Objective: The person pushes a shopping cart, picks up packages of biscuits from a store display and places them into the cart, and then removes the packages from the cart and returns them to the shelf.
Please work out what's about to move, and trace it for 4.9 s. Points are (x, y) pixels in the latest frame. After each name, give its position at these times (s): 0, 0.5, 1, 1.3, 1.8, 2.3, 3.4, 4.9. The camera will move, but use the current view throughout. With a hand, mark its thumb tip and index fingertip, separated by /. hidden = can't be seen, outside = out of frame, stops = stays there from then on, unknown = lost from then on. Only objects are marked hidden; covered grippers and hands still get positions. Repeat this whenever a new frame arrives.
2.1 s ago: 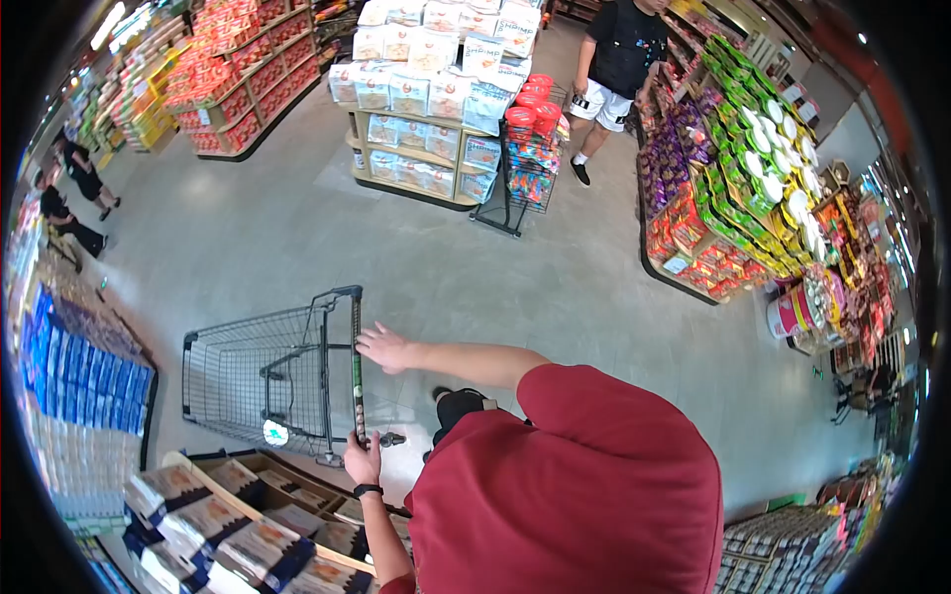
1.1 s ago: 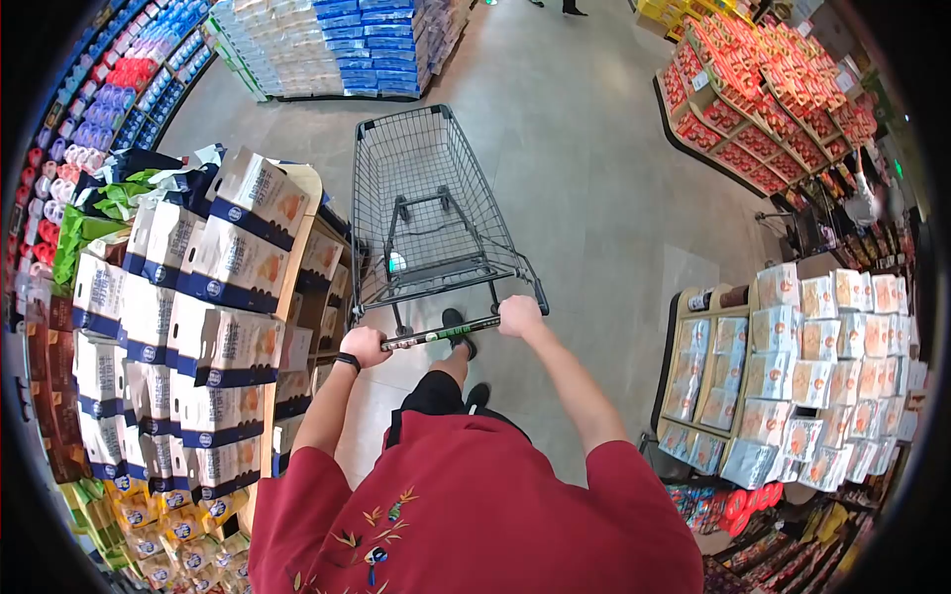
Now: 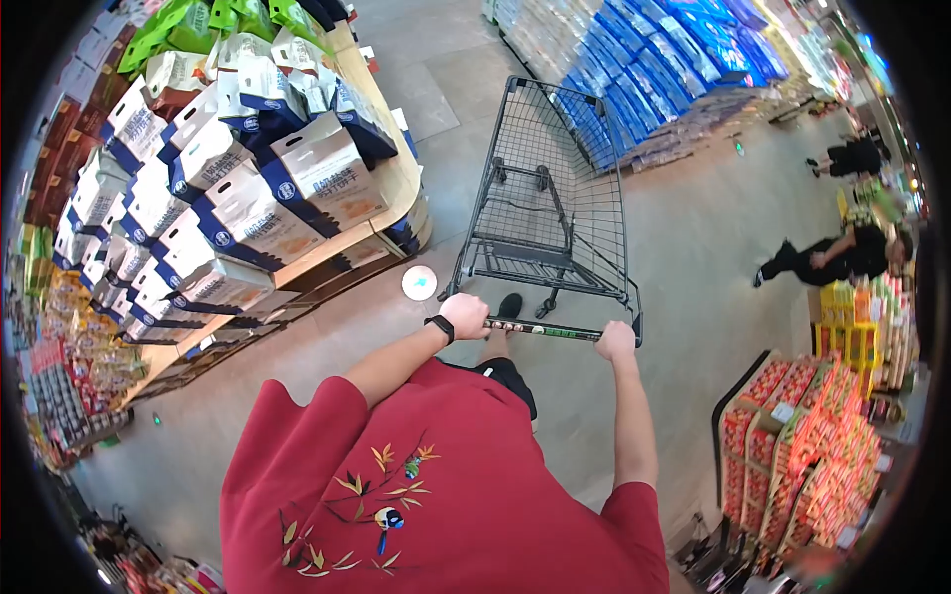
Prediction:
wire shopping cart: (547, 200) (525, 136) (504, 95) (500, 81) (483, 50) (468, 31) (483, 34) (505, 49)
white and brown soda cracker bag: hidden (309, 68) (309, 68) (309, 68) (309, 68) (309, 68) (309, 68) (322, 22)
left hand: (486, 327)/(473, 321) (538, 237)/(524, 235) (538, 158)/(521, 159) (539, 119)/(524, 121) (535, 60)/(525, 63) (529, 24)/(520, 28) (342, 2)/(332, 7) outside
right hand: (603, 340)/(607, 339) (637, 218)/(639, 216) (622, 139)/(623, 138) (615, 103)/(615, 102) (595, 43)/(596, 46) (547, 21)/(549, 19) (547, 20)/(548, 18) (567, 19)/(566, 16)

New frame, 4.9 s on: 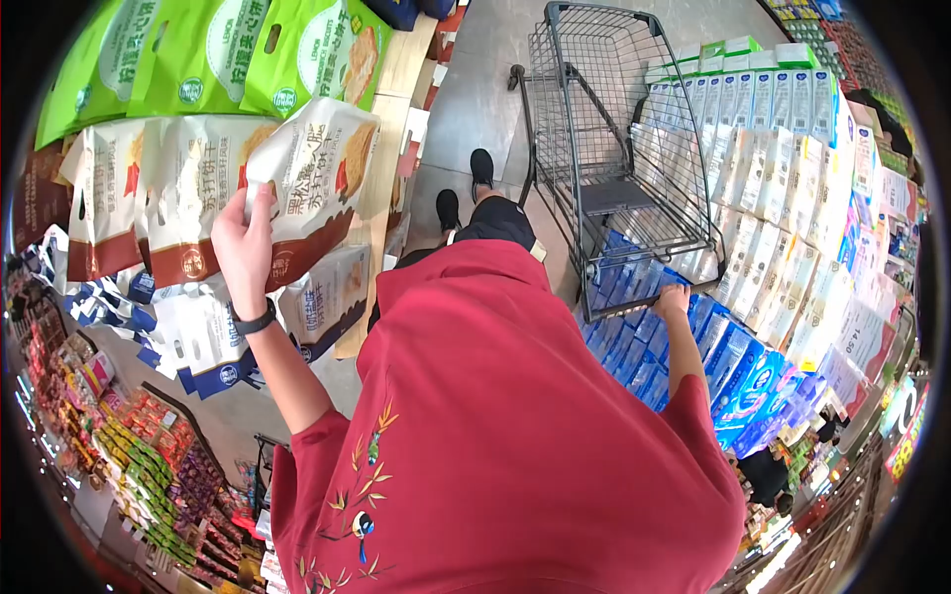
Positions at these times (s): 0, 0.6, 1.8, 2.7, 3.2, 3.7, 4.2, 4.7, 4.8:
wire shopping cart: (617, 156) (625, 124) stops
white and brown soda cracker bag: (308, 186) (485, 60) (566, 29) (604, 92) (580, 97) (585, 86) (580, 99) stops
left hand: (264, 186)/(268, 200) (463, 13)/(453, 42) outside (395, 205)/(394, 209) (410, 177)/(409, 181) (394, 220)/(395, 221) (273, 142)/(258, 145) (282, 96)/(280, 102) (281, 94)/(278, 100)
right hand: (656, 308)/(664, 295) (580, 122)/(590, 88) (616, 97)/(589, 75) (613, 117)/(608, 118) (590, 123)/(585, 122) (596, 113)/(588, 115) (565, 149)/(566, 158) (594, 165)/(592, 173) (592, 169)/(591, 173)

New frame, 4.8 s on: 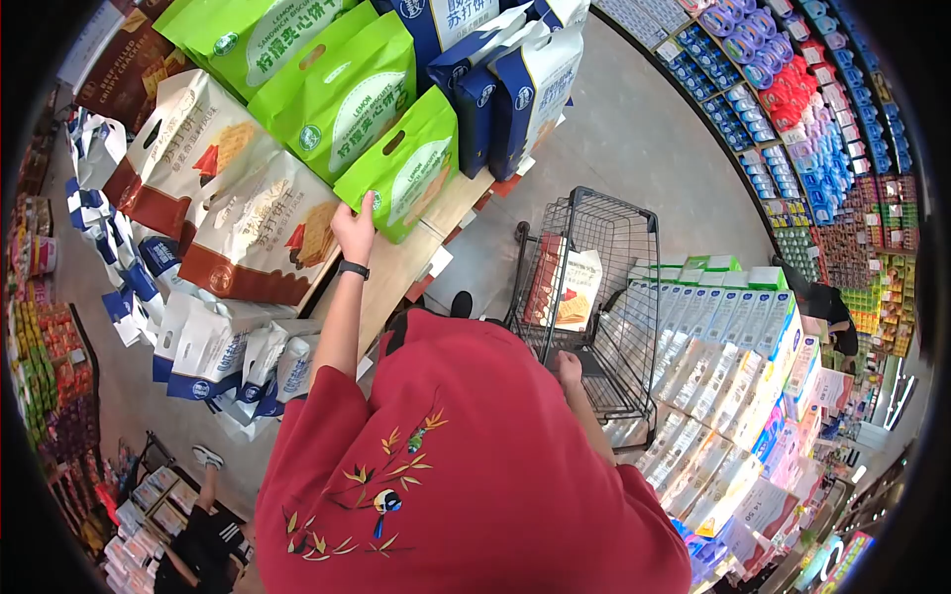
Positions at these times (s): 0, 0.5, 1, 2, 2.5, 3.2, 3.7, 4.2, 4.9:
green lemon biscuit bag: (401, 166) (411, 199) (423, 161) (538, 184) (551, 183) (585, 287) (565, 287) (574, 277) (568, 280)
left hand: (371, 195)/(364, 195) (374, 208)/(376, 203) (270, 178)/(303, 142) (494, 189)/(497, 176) (527, 185)/(521, 170) (528, 234)/(521, 233) (510, 239)/(502, 239) (480, 240)/(478, 236) (241, 238)/(227, 230)
right hand: (561, 351)/(558, 354) (515, 304)/(521, 296) (508, 269)/(484, 235) (600, 288)/(599, 261) (619, 265)/(612, 244) (607, 307)/(598, 303) (576, 309)/(572, 309) (580, 299)/(571, 300) (562, 304)/(549, 313)

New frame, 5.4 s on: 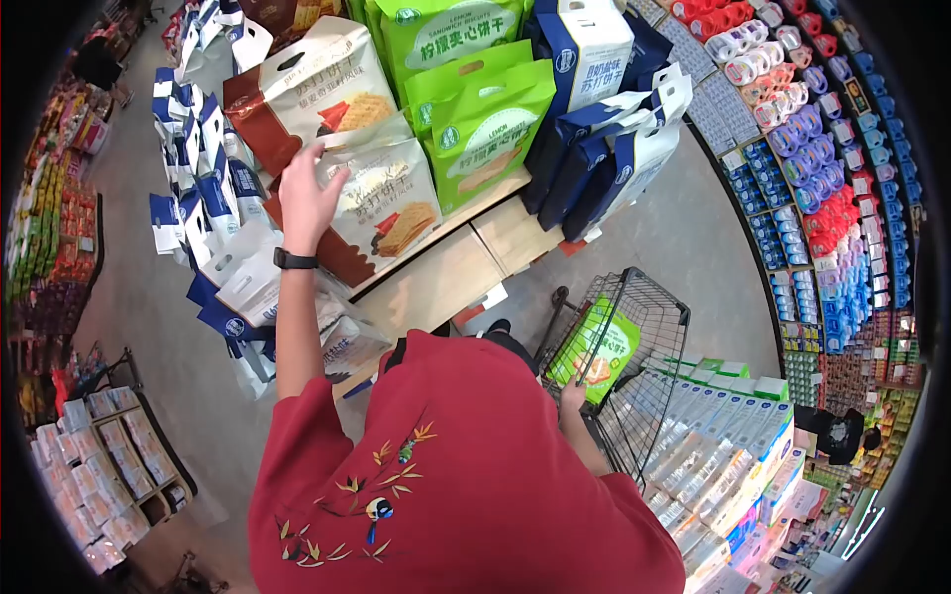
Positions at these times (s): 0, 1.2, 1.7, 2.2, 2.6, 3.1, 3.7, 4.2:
white and brown soda cracker bag: (369, 200) (423, 242) (620, 318) (661, 358) (634, 370) (642, 353) (627, 372) (621, 363)
left hand: (343, 170)/(322, 146) (430, 239)/(402, 248) (656, 334)/(633, 329) (750, 363)/(741, 357) (855, 376)/(863, 375) (858, 365)/(864, 366) (854, 303)/(856, 308) (537, 259)/(525, 260)
right hand: (573, 375)/(579, 385) (565, 382)/(580, 388) (580, 336)/(553, 310) (653, 390)/(647, 358) (647, 419)/(638, 396) (651, 400)/(645, 381) (625, 411)/(617, 401) (614, 386)/(607, 380)

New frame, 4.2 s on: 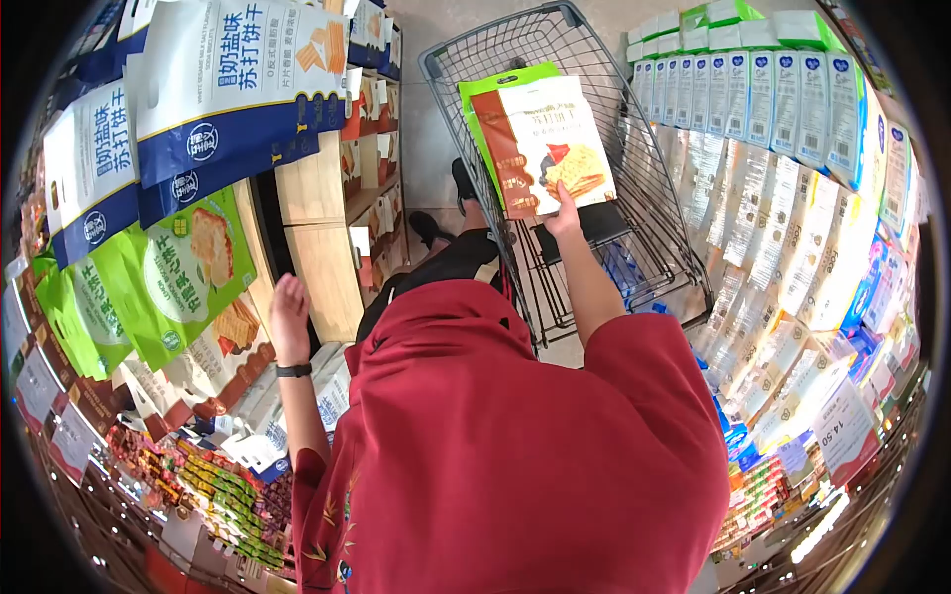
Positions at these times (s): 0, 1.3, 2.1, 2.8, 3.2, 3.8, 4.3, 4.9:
white and brown soda cracker bag: (547, 146) (503, 162) (508, 156) (508, 156) (508, 156) (508, 156) hidden hidden
green lemon biscuit bag: (175, 275) (172, 274) (183, 269) (240, 247) (329, 159) (553, 135) (518, 123) (521, 120)
left hand: (278, 287)/(287, 275) (169, 349)/(169, 350) (205, 339)/(197, 339) (225, 378)/(222, 353) (266, 281)/(279, 241) (280, 237)/(300, 218) (282, 263)/(298, 248) (293, 269)/(307, 254)
right hand: (561, 182)/(550, 178) (491, 189)/(500, 185) (505, 260)/(521, 257) (357, 287)/(344, 255) (428, 224)/(412, 196) (587, 186)/(581, 173) (546, 156)/(541, 153) (547, 174)/(546, 175)

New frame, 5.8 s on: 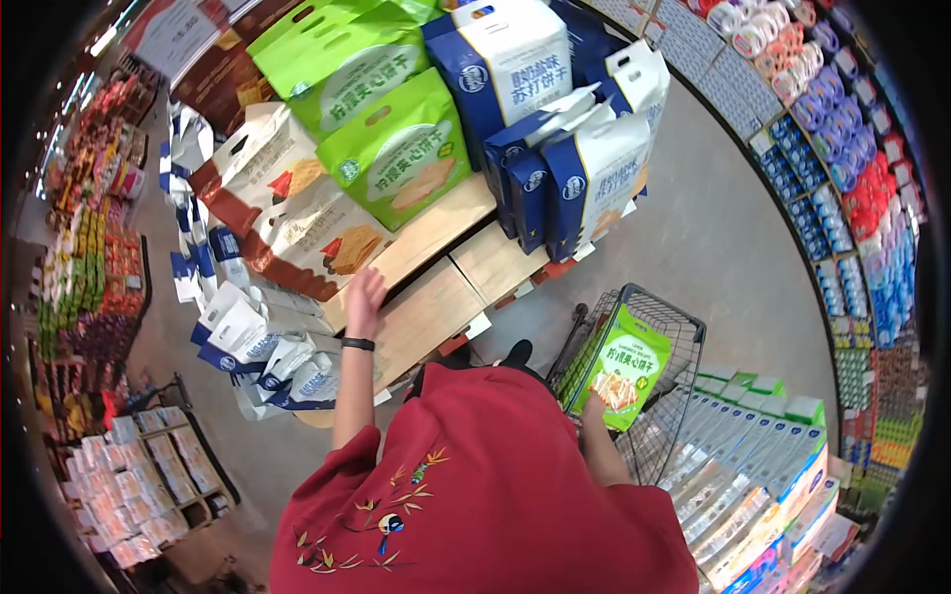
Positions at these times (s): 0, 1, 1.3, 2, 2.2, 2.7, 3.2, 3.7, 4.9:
green lemon biscuit bag: (621, 368) (346, 438) stops
white and brown soda cracker bag: (315, 241) (333, 238) (340, 257) (489, 373) (489, 369) (486, 324) (582, 345) (636, 392) (623, 374)
left hand: (362, 272)/(368, 268) (311, 255)/(302, 257) (314, 272)/(305, 276) (350, 394)/(352, 400) (343, 379)/(349, 386) (400, 310)/(411, 295) (412, 301)/(421, 294) (521, 305)/(524, 303) (512, 294)/(516, 293)
right hand: (596, 389)/(590, 393) (563, 394)/(573, 399) (554, 404)/(571, 409) (502, 385)/(486, 356) (519, 413)/(513, 368) (519, 387)/(516, 367) (593, 412)/(588, 396) (633, 433)/(631, 424) (614, 410)/(611, 407)

